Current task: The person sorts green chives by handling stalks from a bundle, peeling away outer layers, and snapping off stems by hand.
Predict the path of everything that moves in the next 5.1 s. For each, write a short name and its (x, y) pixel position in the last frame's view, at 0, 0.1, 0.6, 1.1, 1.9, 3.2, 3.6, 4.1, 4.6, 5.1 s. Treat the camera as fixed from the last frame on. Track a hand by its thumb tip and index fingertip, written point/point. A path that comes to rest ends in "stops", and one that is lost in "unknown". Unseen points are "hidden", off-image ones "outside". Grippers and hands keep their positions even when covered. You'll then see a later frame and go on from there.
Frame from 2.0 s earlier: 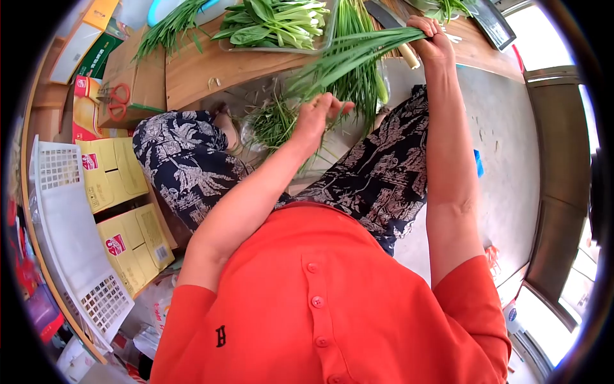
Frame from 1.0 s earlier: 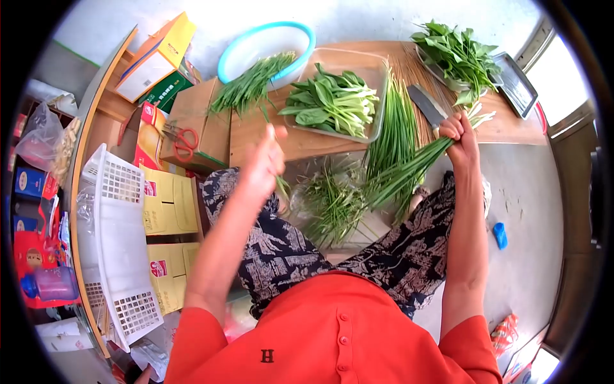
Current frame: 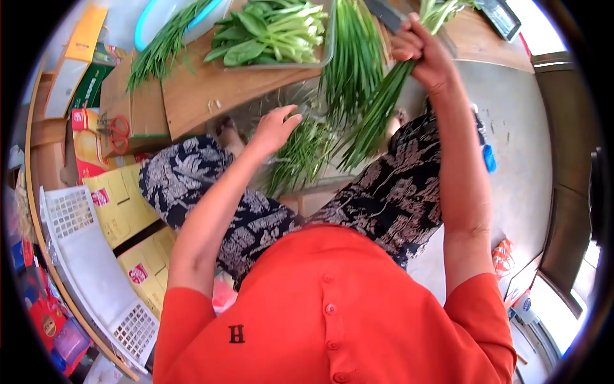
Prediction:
bunch of green chives: (393, 84) (385, 80) (335, 68) (145, 31) hidden hidden hidden hidden hidden hidden
bunch of green chives: hidden hidden hidden hidden hidden (369, 37) (358, 37) (358, 30) (256, 109) (217, 145)
single chive stalk: hidden hidden hidden hidden hidden hidden hidden hidden (292, 85) (296, 110)
left hand: (299, 118)/(293, 106) (320, 100)/(312, 84) (346, 108)/(346, 99) outside/(160, 5) (209, 75)/(205, 54) (248, 90)/(249, 82) (253, 93)/(254, 86) (261, 62)/(266, 52) (254, 73)/(272, 85) (222, 104)/(225, 98)
right hand: (412, 16)/(411, 30) (394, 16)/(394, 35) (354, 29)/(324, 32) (373, 39)/(354, 42) (394, 15)/(386, 16) outside/(365, 4) (343, 6)/(355, 13) outside/(336, 7) (266, 111)/(260, 86) (271, 87)/(259, 94)

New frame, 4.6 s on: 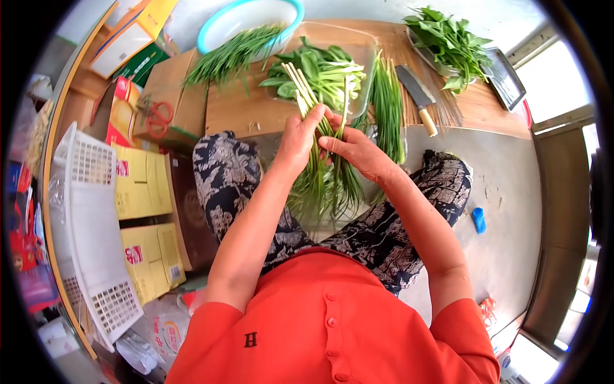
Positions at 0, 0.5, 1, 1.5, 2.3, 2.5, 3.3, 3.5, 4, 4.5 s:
bunch of green chives: (313, 134) (277, 152) (290, 154) (291, 158) (281, 154) (291, 153) (286, 156) (290, 154) (291, 151) (291, 148)
single chive stalk: (342, 125) (342, 143) (331, 153) (327, 159) (329, 137) (322, 139) (323, 142) stops
left hand: (321, 107)/(329, 121) (293, 121)/(293, 118) (312, 129)/(308, 128) (307, 120)/(304, 119) (298, 118)/(296, 115) (316, 128)/(313, 123) (302, 124)/(301, 122) (311, 125)/(308, 122) (313, 129)/(310, 124) (319, 125)/(315, 124)
right hand: (322, 137)/(316, 119) (331, 121)/(317, 124) (318, 141)/(317, 137) (320, 150)/(323, 153) (327, 101)/(316, 106) (319, 109)/(310, 111) (326, 125)/(320, 130) (326, 125)/(323, 129) (323, 133)/(322, 133) (326, 131)/(320, 135)

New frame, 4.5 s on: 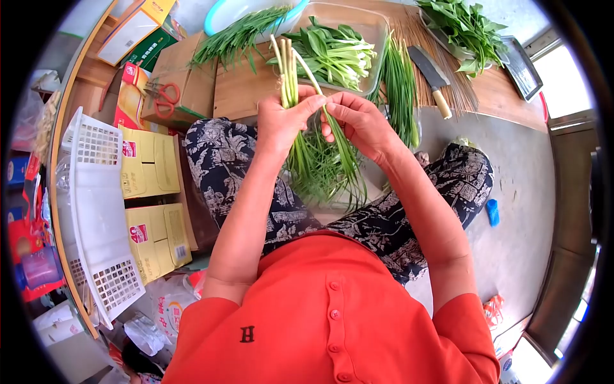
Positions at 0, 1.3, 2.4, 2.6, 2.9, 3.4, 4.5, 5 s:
bunch of green chives: (293, 120) (294, 122) (291, 124) (287, 127) (274, 132) (280, 112) (293, 129) (309, 140)
single chive stalk: (329, 117) (335, 126) (337, 118) (336, 123) (328, 132) (328, 130) (333, 134) (364, 128)
left hand: (322, 96)/(318, 95) (314, 86)/(314, 87) (314, 91)/(314, 91) (308, 92)/(315, 94) (301, 101)/(308, 101) (304, 99)/(302, 104) (315, 94)/(315, 96) (334, 113)/(332, 118)
right hand: (330, 103)/(324, 107) (328, 109)/(329, 115) (326, 115)/(328, 115) (327, 115)/(318, 124) (320, 123)/(310, 133) (316, 124)/(313, 129) (322, 117)/(314, 126) (349, 83)/(337, 91)

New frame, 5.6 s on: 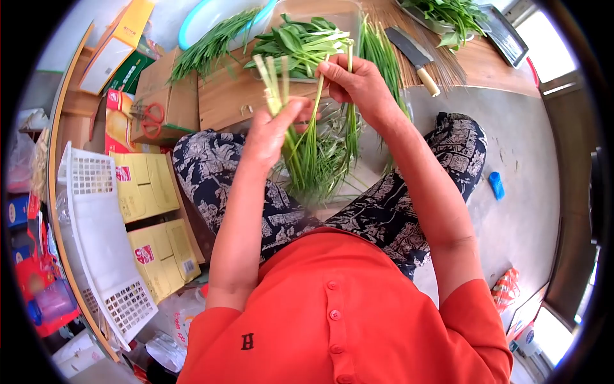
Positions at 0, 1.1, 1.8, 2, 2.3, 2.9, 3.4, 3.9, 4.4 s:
bunch of green chives: (286, 130) (278, 113) (232, 112) (258, 129) (253, 136) (236, 130) (242, 127) (229, 121) (250, 145)
single chive stalk: (351, 110) (345, 119) (365, 132) (345, 132) (321, 135) (307, 136) (309, 128) (312, 137) (312, 121)
single chive stalk: (316, 110) (320, 118) (343, 129) (321, 132) (301, 136) (292, 135) (286, 131) (292, 142) hidden
left hand: (297, 102)/(306, 101) (298, 97)/(296, 98) (247, 94)/(244, 92) (288, 105)/(281, 98) (276, 102)/(273, 106) (251, 104)/(253, 105) (262, 107)/(265, 107) (237, 105)/(235, 110) (265, 115)/(276, 120)
right hand: (323, 65)/(321, 78) (305, 105)/(314, 105) (335, 115)/(335, 125) (313, 118)/(312, 125) (284, 119)/(286, 124) (276, 121)/(268, 128) (270, 114)/(275, 119) (278, 123)/(280, 138) (284, 84)/(282, 96)

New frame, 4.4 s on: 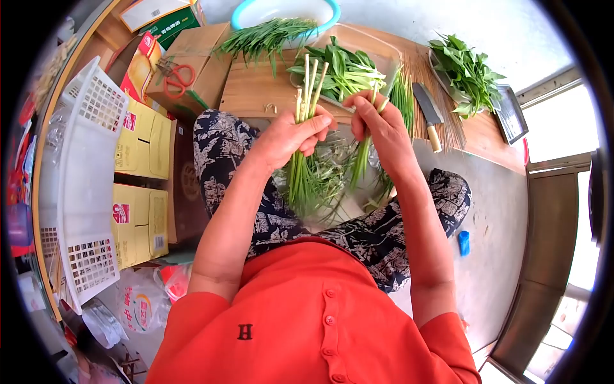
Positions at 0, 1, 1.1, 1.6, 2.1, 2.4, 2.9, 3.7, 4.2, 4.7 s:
bunch of green chives: (301, 139) (314, 139) (313, 140) (310, 134) (317, 113) (277, 99) (306, 138) (307, 133) (273, 95) (293, 117)
single chive stalk: (366, 139) (382, 133) (380, 134) (370, 151) (372, 139) (378, 160) (375, 160) (369, 162) (374, 173) (378, 164)
single chive stalk: hidden (351, 129) (350, 130) (345, 126) (352, 136) (358, 148) (355, 149) (357, 150) (359, 146) (365, 154)
left hand: (327, 119)/(332, 127) (351, 116)/(348, 112) (350, 116)/(347, 113) (339, 103)/(338, 103) (334, 105)/(329, 106) (297, 82)/(296, 83) (341, 107)/(334, 107) (336, 107)/(336, 114) (291, 84)/(289, 86) (315, 109)/(316, 106)
right hand: (357, 102)/(347, 110) (367, 84)/(360, 94) (365, 85)/(359, 97) (347, 117)/(342, 120) (344, 119)/(351, 126) (351, 131)/(350, 142) (351, 129)/(346, 138) (354, 128)/(343, 141) (365, 138)/(356, 157) (366, 129)/(356, 138)

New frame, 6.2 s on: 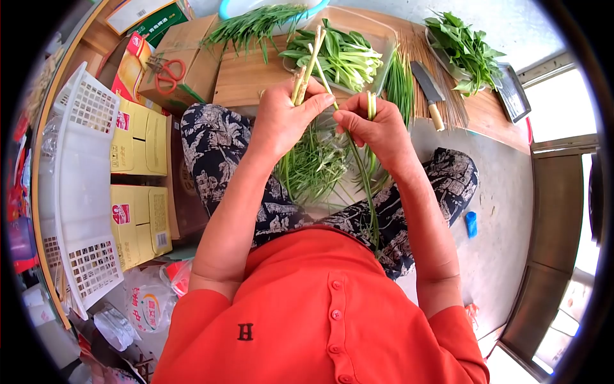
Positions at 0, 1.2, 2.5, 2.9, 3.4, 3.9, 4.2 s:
bunch of green chives: (295, 108) (270, 108) (264, 128) (312, 112) (315, 108) (307, 103) (315, 118)
single chive stalk: (371, 139) (371, 135) (411, 101) (401, 106) (384, 123) (379, 120) (378, 121)
single chive stalk: hidden hidden (372, 92) (372, 103) (359, 108) (356, 112) (355, 112)
left hand: (329, 96)/(324, 101) (310, 80)/(308, 81) (284, 86)/(289, 103) (356, 91)/(353, 87) (350, 80)/(347, 83) (337, 77)/(336, 80) (355, 94)/(348, 93)
right hand: (337, 115)/(342, 120) (340, 123)/(345, 123) (420, 51)/(403, 55) (388, 63)/(382, 70) (356, 95)/(354, 96) (360, 85)/(353, 92) (366, 78)/(357, 86)

